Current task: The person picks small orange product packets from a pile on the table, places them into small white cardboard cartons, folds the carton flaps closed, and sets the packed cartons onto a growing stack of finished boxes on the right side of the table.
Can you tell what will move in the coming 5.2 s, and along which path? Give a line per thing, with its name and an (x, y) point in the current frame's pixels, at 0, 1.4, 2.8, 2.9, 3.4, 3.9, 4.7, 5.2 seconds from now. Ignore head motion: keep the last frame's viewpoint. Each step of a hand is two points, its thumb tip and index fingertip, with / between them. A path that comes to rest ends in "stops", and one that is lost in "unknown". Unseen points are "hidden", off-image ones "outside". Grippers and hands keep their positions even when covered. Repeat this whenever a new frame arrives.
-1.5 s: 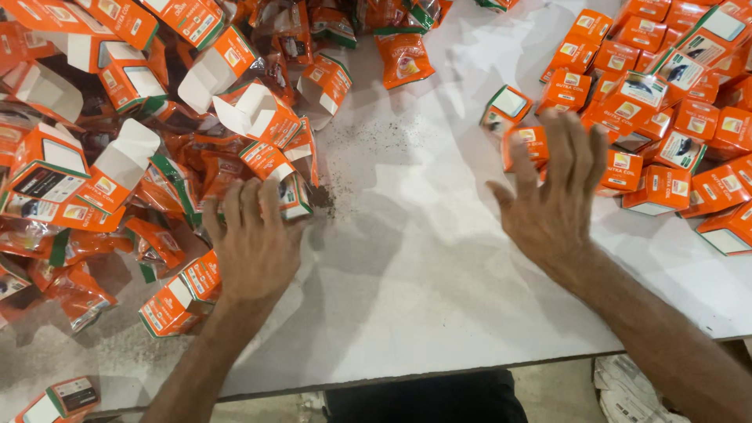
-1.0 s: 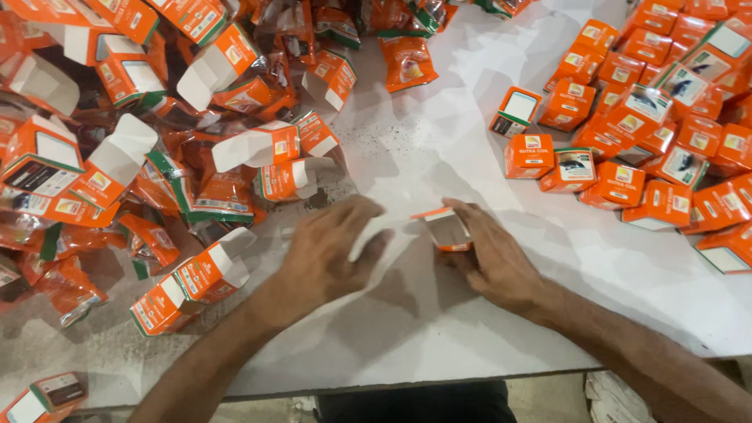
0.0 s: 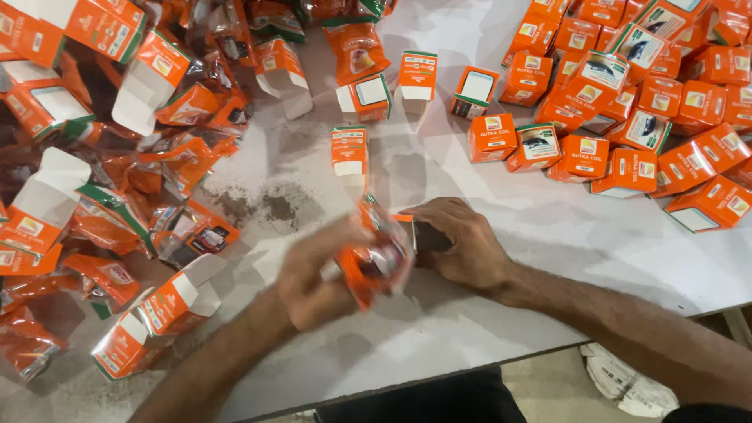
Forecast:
small orange carton: (405, 233) (386, 220) (399, 222) (402, 221) (432, 180) (455, 122) stops
small orange carton: (349, 153) (349, 153) (349, 153) (349, 153) (349, 153) (407, 204) (399, 220) (397, 216)
orange plastic packet: (374, 253) (381, 212) hidden hidden hidden hidden hidden hidden
orange plastic packet: (357, 51) (357, 51) (357, 51) (357, 51) (357, 51) (357, 51) (388, 251) (403, 221)
left hand: (369, 250)/(345, 241) (386, 222)/(381, 204) (395, 247)/(398, 227) (395, 242)/(394, 228) (372, 219)/(365, 187) (379, 126)/(371, 135) (397, 258)/(363, 259) (385, 227)/(390, 216)
right hand: (413, 258)/(407, 214) (411, 266)/(406, 211) (407, 245)/(425, 213) (406, 245)/(427, 213) (445, 210)/(438, 165) (408, 236)/(410, 175) (413, 249)/(396, 203) (406, 246)/(404, 197)

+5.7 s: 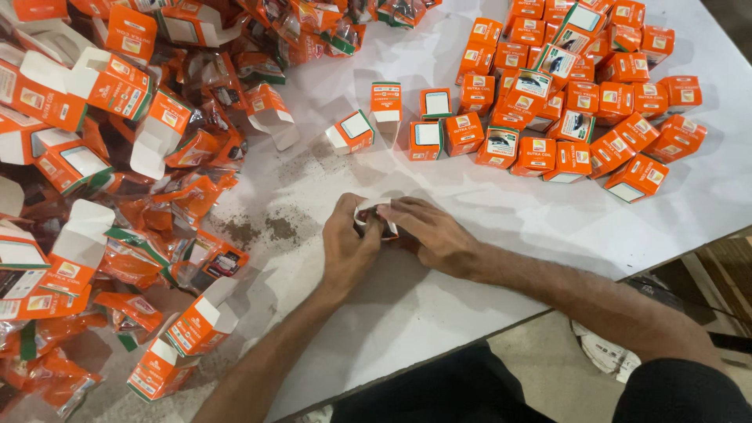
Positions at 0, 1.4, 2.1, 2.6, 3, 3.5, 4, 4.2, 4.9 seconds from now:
small orange carton: (377, 222) (380, 231) (467, 152) stops
small orange carton: (351, 133) (351, 133) (387, 210) (383, 207) (387, 216) (385, 226) (383, 226) stops
orange plastic packet: hidden hidden hidden (288, 171) (337, 183) (390, 231) (381, 227) stops
left hand: (374, 215)/(370, 208) (378, 243)/(372, 235) (255, 184)/(249, 162) (290, 210)/(280, 164) (336, 208)/(316, 210) (378, 263)/(383, 233) (377, 233)/(367, 206) (379, 225)/(372, 209) (374, 223)/(373, 212)
right hand: (404, 243)/(381, 207) (406, 249)/(389, 210) (392, 234)/(394, 191) (392, 227)/(396, 182) (398, 236)/(403, 200) (392, 254)/(393, 213) (387, 255)/(389, 212) (391, 252)/(395, 203) (401, 245)/(390, 224)

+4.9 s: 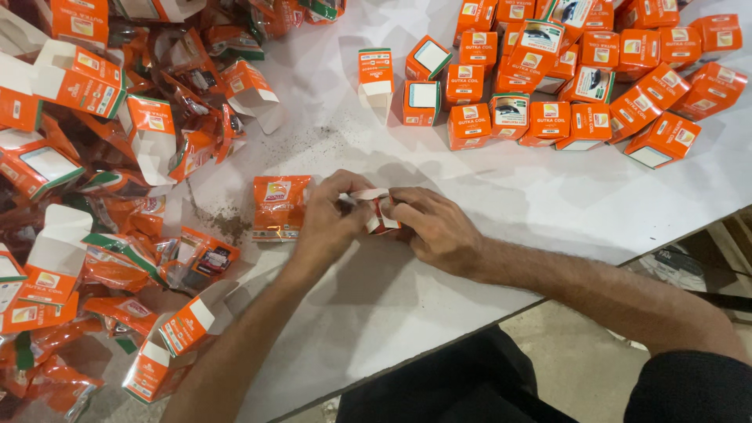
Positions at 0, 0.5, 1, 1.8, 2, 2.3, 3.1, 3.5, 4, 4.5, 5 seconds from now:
small orange carton: (377, 213) (384, 214) (404, 169) (434, 128) stops
small orange carton: (249, 92) (249, 92) (249, 92) (242, 51) (348, 105) (373, 192) (380, 212) (381, 220) (372, 217) (367, 214) (372, 218)
orange plastic packet: (280, 207) (280, 207) (280, 207) (343, 212) (351, 216) (351, 216) (325, 217) (379, 227) (369, 215) (361, 214) (371, 207)
left hand: (373, 208)/(371, 196) (386, 231)/(377, 220) (358, 233)/(349, 214) (277, 94)/(277, 75) (341, 117)/(341, 102) (372, 205)/(357, 164) (329, 230)/(317, 218) (373, 239)/(375, 221) (367, 215)/(347, 189) (365, 217)/(361, 207) (368, 213)/(370, 194)
right hand: (403, 230)/(389, 209) (397, 233)/(398, 199) (412, 203)/(401, 159) (382, 248)/(368, 202) (386, 229)/(404, 158) (400, 210)/(400, 165) (389, 234)/(389, 200) (396, 237)/(385, 200) (386, 244)/(385, 196) (396, 236)/(371, 197) (393, 236)/(386, 215)

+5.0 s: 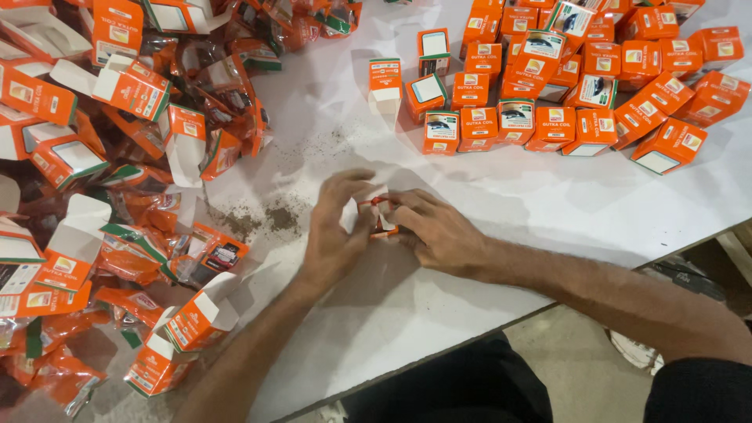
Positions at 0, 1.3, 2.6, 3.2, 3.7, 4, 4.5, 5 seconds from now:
small orange carton: (378, 216) (523, 86) stops
small orange carton: (384, 83) (384, 83) (399, 217) (389, 213) (384, 212) (386, 214) (386, 214) (400, 217)
left hand: (374, 214)/(377, 195) (376, 106)/(397, 68) (376, 244)/(370, 240) (377, 217)/(367, 190) (380, 213)/(383, 199) (373, 206)/(379, 207) (382, 216)/(383, 193) (387, 239)/(387, 226)
right hand: (399, 238)/(392, 215) (449, 138)/(484, 84) (401, 243)/(393, 200) (401, 242)/(396, 192) (403, 239)/(387, 196) (404, 241)/(394, 205) (400, 241)/(388, 210) (410, 238)/(413, 199)

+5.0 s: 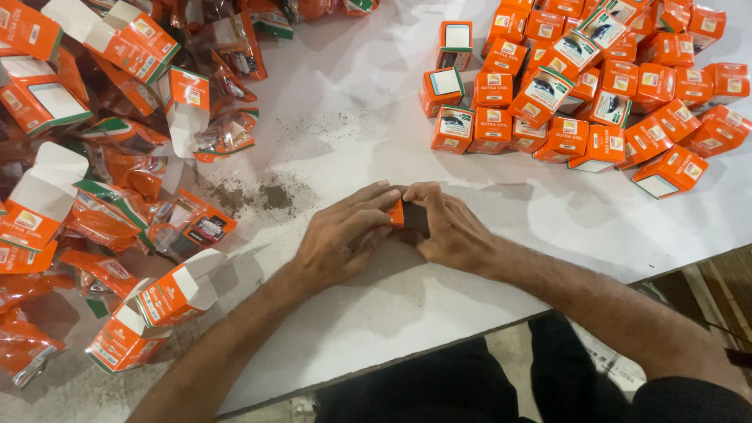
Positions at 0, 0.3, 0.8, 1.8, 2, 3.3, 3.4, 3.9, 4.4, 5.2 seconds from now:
small orange carton: (397, 211) (390, 216) (448, 129) stops
small orange carton: hidden hidden hidden hidden hidden (352, 246) (366, 249) (387, 225) (381, 231) (374, 220)
small orange carton: (179, 293) (179, 293) (169, 286) (229, 240) stops
orange plastic packet: hidden hidden hidden hidden hidden (380, 150) (380, 150) (341, 221) (384, 237) (375, 226)
left hand: (383, 233)/(386, 219) (380, 252)/(386, 230) (179, 252)/(107, 235) (61, 128)/outside outside unknown
right hand: (405, 235)/(415, 195) (400, 238)/(396, 188) (404, 190)/(412, 132) (369, 292)/(344, 250) (299, 335)/(256, 337) (361, 281)/(351, 207) (377, 277)/(366, 207) (400, 253)/(395, 210) (399, 250)/(390, 211) (397, 250)/(379, 208)

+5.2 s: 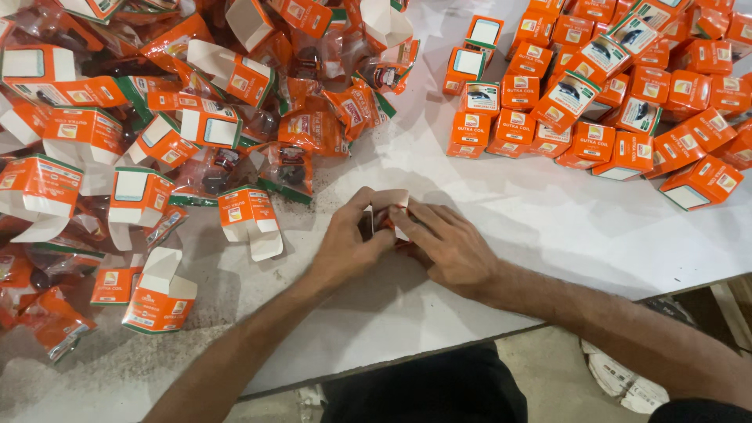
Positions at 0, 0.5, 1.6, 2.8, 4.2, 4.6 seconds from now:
small orange carton: (390, 219) (394, 226) (545, 59) stops
small orange carton: (249, 219) (249, 219) (248, 208) (398, 220) (400, 222) (406, 223)
orange plastic packet: (286, 173) (286, 173) (286, 173) (401, 240) hidden hidden
left hand: (384, 229)/(395, 202) (385, 227)/(393, 206) (282, 223)/(231, 193) (394, 246)/(391, 224) (387, 229)/(394, 205) (390, 245)/(390, 231)
right hand: (411, 251)/(395, 208) (408, 254)/(410, 233) (408, 219)/(434, 169) (420, 252)/(400, 204) (409, 249)/(411, 219) (406, 246)/(418, 216)

